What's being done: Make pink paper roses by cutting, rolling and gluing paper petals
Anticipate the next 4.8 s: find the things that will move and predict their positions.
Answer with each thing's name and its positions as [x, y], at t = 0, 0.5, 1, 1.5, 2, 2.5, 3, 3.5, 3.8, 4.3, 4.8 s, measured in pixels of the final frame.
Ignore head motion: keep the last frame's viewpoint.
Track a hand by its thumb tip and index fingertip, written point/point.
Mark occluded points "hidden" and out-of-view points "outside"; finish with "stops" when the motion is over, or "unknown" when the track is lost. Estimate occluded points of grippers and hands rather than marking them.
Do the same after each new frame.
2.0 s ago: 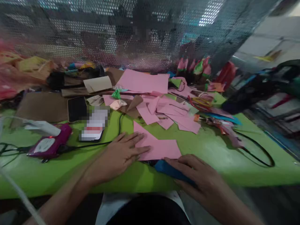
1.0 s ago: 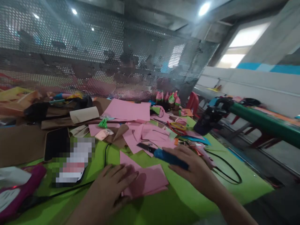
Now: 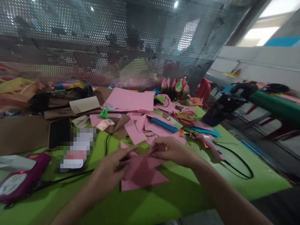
folded pink paper sheet: [142, 177] [141, 174] [149, 152] [155, 166] [139, 163] [139, 158] [136, 157] [140, 158] stops
pink paper offcut strip: [146, 161] [156, 124] [156, 118] [156, 118] [156, 120] [147, 122] stops
red and yellow scissors: [183, 116] [183, 116] [183, 116] [183, 116] [183, 116] [181, 114] [179, 112] [185, 124] [164, 141] [162, 146] [160, 145]
left hand: [129, 163]/[136, 145] [132, 162]/[138, 152] [137, 145]/[135, 149] [153, 136]/[151, 141] [137, 130]/[135, 132] [137, 130]/[135, 133] [134, 126]/[132, 131] stops
right hand: [152, 155]/[150, 153] [163, 125]/[160, 113] [164, 125]/[159, 121] [153, 141]/[162, 144] [165, 128]/[161, 126] [172, 118]/[168, 115] [182, 113]/[180, 108] [180, 125]/[175, 115] [162, 141]/[154, 133] [156, 146]/[154, 134] [154, 147]/[150, 133]

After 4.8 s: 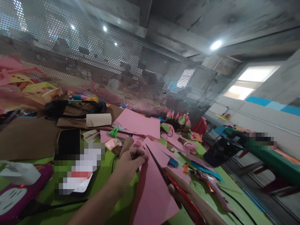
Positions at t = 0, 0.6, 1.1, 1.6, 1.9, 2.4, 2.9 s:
folded pink paper sheet: [154, 195] [153, 195] [152, 194] [152, 194] [152, 194] [147, 187] [145, 179]
red and yellow scissors: [171, 181] [169, 181] [169, 180] [168, 179] [168, 179] [168, 168] [173, 164]
left hand: [151, 155]/[145, 159] [149, 156]/[144, 160] [149, 154]/[143, 161] [149, 155]/[144, 159] [149, 156]/[144, 160] [145, 150]/[143, 154] [153, 159]/[151, 159]
right hand: [168, 183]/[158, 165] [165, 181]/[156, 169] [165, 181]/[154, 170] [164, 182]/[154, 174] [163, 183]/[155, 176] [159, 174]/[158, 162] [161, 172]/[160, 158]

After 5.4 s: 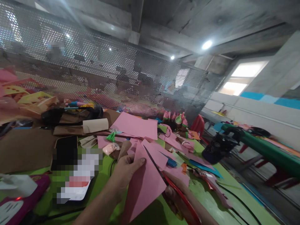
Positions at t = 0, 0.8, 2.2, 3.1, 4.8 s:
folded pink paper sheet: [145, 182] [145, 182] [145, 183] [145, 182] [130, 166]
red and yellow scissors: [168, 181] [168, 180] [168, 182] hidden [162, 143]
left hand: [149, 158]/[148, 161] [149, 158]/[146, 162] [149, 158]/[147, 162] [148, 157]/[148, 161] [128, 146]/[125, 145]

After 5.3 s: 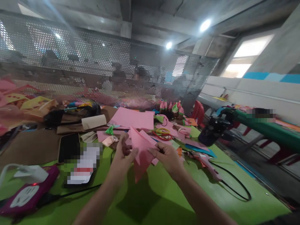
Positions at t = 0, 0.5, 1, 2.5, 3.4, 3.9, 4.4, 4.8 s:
folded pink paper sheet: [142, 152] [147, 168] [144, 204] [140, 190] stops
left hand: [139, 150]/[128, 136] [139, 172]/[136, 163] [127, 201]/[132, 175] [121, 196]/[123, 180] unknown
right hand: [148, 149]/[159, 156] [157, 167]/[171, 174] [159, 200]/[154, 196] [159, 186]/[149, 184] [157, 183]/[149, 177] stops

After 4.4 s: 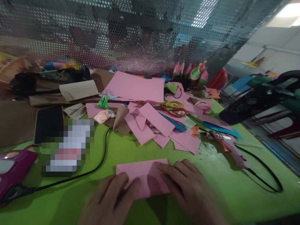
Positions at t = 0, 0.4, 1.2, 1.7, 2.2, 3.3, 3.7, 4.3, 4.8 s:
folded pink paper sheet: [143, 179] [142, 178] [144, 178] [142, 185] [139, 184] [144, 187] [144, 190] [141, 181] [161, 199]
right hand: [167, 173]/[158, 165] [166, 174]/[157, 164] [182, 219]/[164, 199] [153, 189]/[149, 163] [148, 191]/[137, 158] [144, 173]/[138, 169] [136, 178]/[133, 180] [172, 195]/[162, 210] [197, 217]/[185, 224]

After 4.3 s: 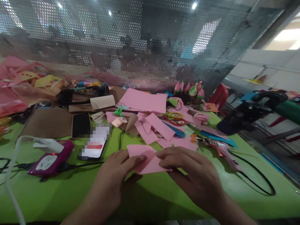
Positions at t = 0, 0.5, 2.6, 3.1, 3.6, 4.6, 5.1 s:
folded pink paper sheet: [148, 159] [161, 181] [154, 170] stops
left hand: [135, 172]/[146, 157] [133, 185]/[155, 179] unknown
right hand: [166, 163]/[160, 167] [188, 195]/[178, 194] [168, 165]/[162, 160] [168, 166]/[162, 160] [169, 166]/[162, 158] [162, 214]/[153, 186] [183, 198]/[172, 177]

